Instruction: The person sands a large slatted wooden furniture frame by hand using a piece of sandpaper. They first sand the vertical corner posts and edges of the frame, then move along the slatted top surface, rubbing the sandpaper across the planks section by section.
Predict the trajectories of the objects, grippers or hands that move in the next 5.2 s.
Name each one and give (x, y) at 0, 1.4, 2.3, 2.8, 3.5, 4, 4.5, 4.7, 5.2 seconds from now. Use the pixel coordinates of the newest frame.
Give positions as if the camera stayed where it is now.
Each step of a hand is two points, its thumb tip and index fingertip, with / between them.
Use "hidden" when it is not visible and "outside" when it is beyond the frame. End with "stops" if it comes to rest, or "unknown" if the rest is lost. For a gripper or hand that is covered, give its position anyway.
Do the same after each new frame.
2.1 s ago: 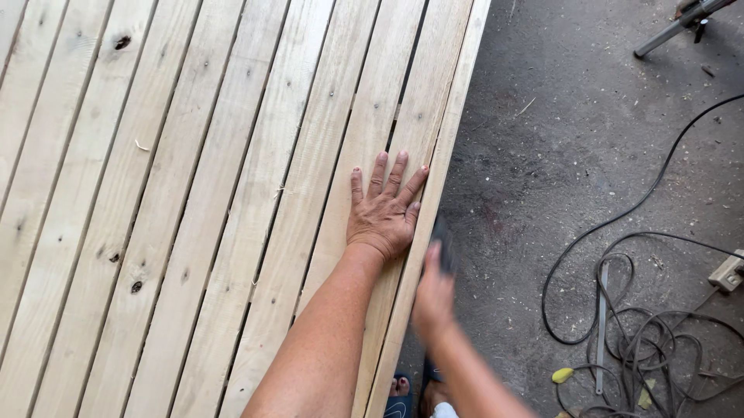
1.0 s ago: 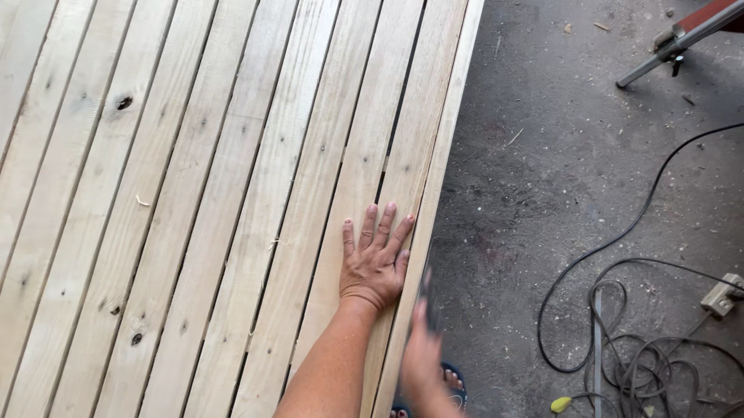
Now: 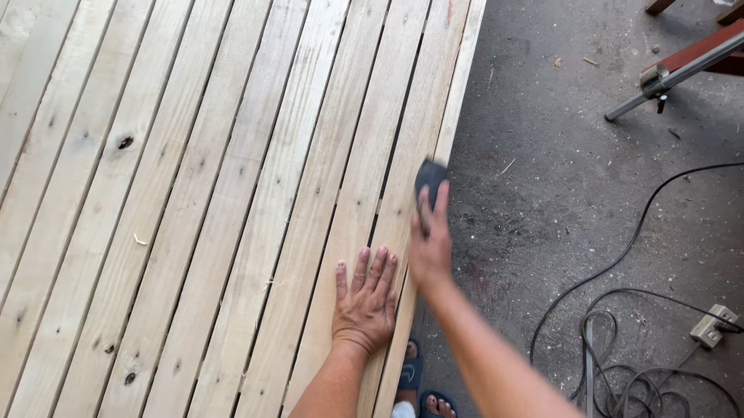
black sandpaper sheet: (429, 189) (453, 145) (304, 230) (265, 270) (275, 256) (271, 266) (275, 250) (270, 272) (270, 268)
left hand: (392, 293)/(391, 255) (392, 291)/(375, 252) (310, 273)/(304, 238) (298, 273)/(295, 256) (300, 261)/(306, 260) (297, 268)/(302, 260) (303, 246)/(305, 242) (302, 271)/(300, 266) (295, 269)/(299, 263)
right hand: (413, 226)/(425, 196) (428, 185)/(424, 145) (332, 271)/(314, 251) (330, 231)/(328, 198) (335, 224)/(335, 193) (335, 221)/(336, 190) stops

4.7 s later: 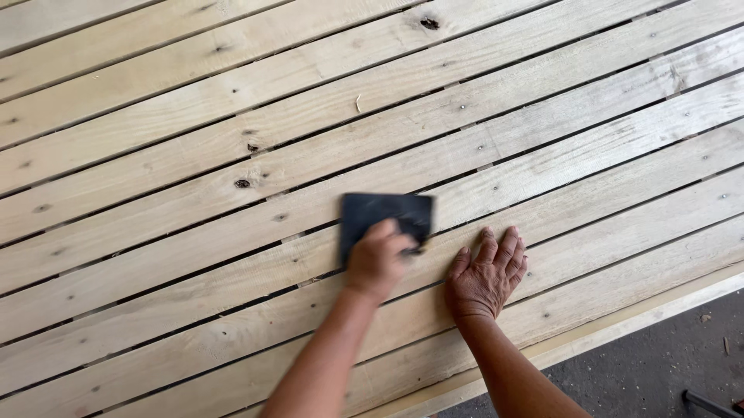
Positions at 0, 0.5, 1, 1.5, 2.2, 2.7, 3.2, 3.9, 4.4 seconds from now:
black sandpaper sheet: (385, 226) (390, 226) (399, 224) (394, 229) (325, 254) (288, 266) (366, 235) (296, 260) (278, 264)
left hand: (405, 254)/(409, 250) (405, 249)/(413, 248) (420, 246)/(424, 246) (412, 254)/(416, 250) (355, 271)/(367, 266) (322, 287)/(327, 281) (390, 260)/(395, 257) (331, 275)/(341, 272) (308, 286)/(319, 278)

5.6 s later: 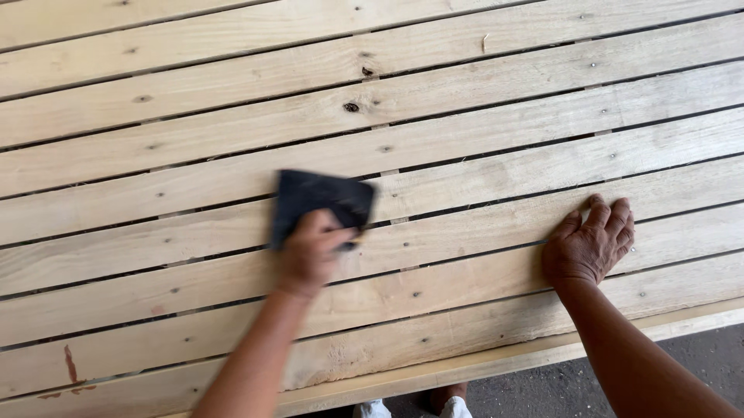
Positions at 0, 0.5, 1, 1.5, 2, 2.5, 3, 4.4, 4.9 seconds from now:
black sandpaper sheet: (321, 210) (388, 198) (363, 207) (390, 204) (314, 217) (270, 224) (262, 224) (314, 212) (324, 211)
left hand: (340, 240)/(353, 233) (400, 230)/(408, 228) (375, 235)/(381, 237) (404, 233)/(405, 236) (342, 246)/(348, 243) (301, 250)/(312, 250) (290, 253)/(301, 249) (348, 233)/(355, 235) (354, 236)/(369, 235)
right hand: (575, 211)/(595, 196) (463, 216)/(497, 196) (464, 220)/(494, 200) stops

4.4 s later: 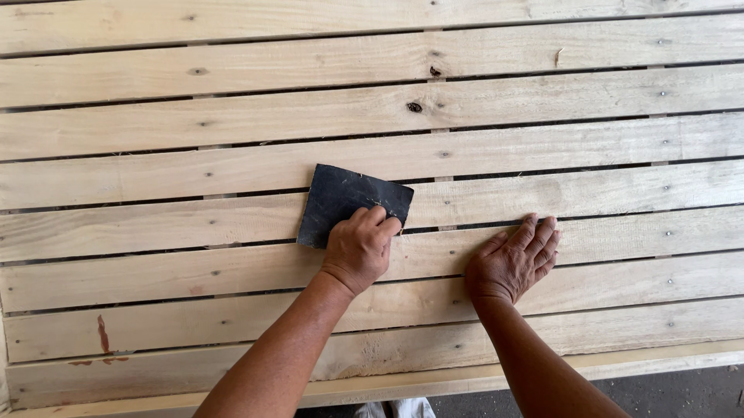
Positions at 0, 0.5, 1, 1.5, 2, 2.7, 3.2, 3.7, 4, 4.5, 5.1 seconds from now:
black sandpaper sheet: (353, 207) (365, 207) (298, 214) (275, 215) (272, 216) (274, 212) (186, 219) (144, 224) (170, 224) (193, 221) (193, 224)
left hand: (385, 232)/(392, 234) (393, 236)/(408, 236) (331, 240)/(337, 246) (304, 241)/(316, 243) (302, 243)/(315, 244) (297, 242)/(308, 240) (211, 250)/(232, 241) (168, 253)/(190, 248) (178, 256)/(197, 252) (212, 252)/(223, 249) (225, 239)/(225, 236)
right hand: (503, 230)/(538, 214) (500, 233)/(536, 215) (500, 233)/(535, 216) (501, 233)/(536, 216) (502, 233)/(536, 215) (504, 229)/(539, 212) (513, 223)/(551, 210) (355, 236)/(399, 219) (359, 236)/(404, 220) (365, 236)/(410, 219) (366, 236)/(411, 219)

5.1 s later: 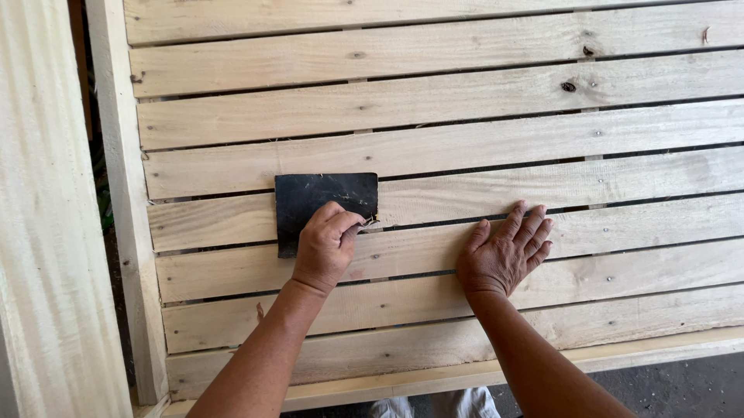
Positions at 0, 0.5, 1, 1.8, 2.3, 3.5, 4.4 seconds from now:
black sandpaper sheet: (325, 211) (318, 211) (387, 213) (336, 207) (332, 207) (275, 215) (286, 215)
left hand: (354, 225)/(358, 222) (344, 238)/(355, 236) (409, 241)/(417, 239) (370, 249)/(371, 232) (360, 232)/(367, 235) (305, 241)/(321, 238) (312, 238)/(319, 244)

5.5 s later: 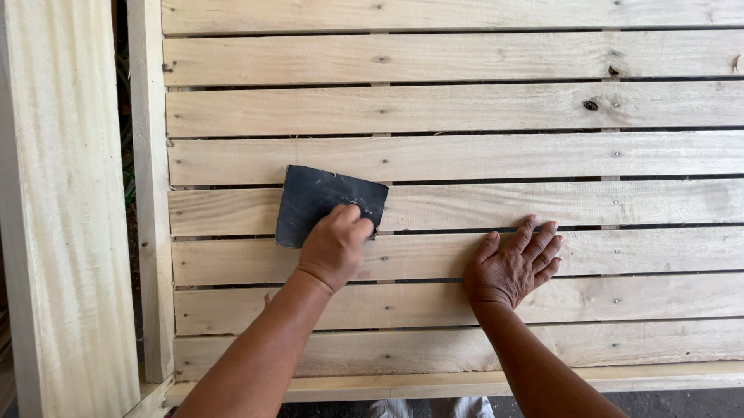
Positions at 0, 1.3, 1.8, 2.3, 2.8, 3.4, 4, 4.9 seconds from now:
black sandpaper sheet: (330, 207) (395, 154) (375, 156) (290, 162) (406, 160) (416, 214) (493, 203) (625, 205)
left hand: (345, 235)/(347, 241) (417, 189)/(422, 192) (408, 186)/(413, 187) (313, 189)/(332, 189) (429, 188)/(439, 185) (431, 242)/(452, 239) (515, 233)/(526, 233) (638, 236)/(652, 236)
right hand: (493, 232)/(538, 217) (495, 231)/(540, 216) (491, 234)/(537, 218) (481, 237)/(524, 221) (478, 237)/(520, 221) (569, 265)/(594, 240) (707, 267)/(730, 248) (686, 276)/(718, 259)

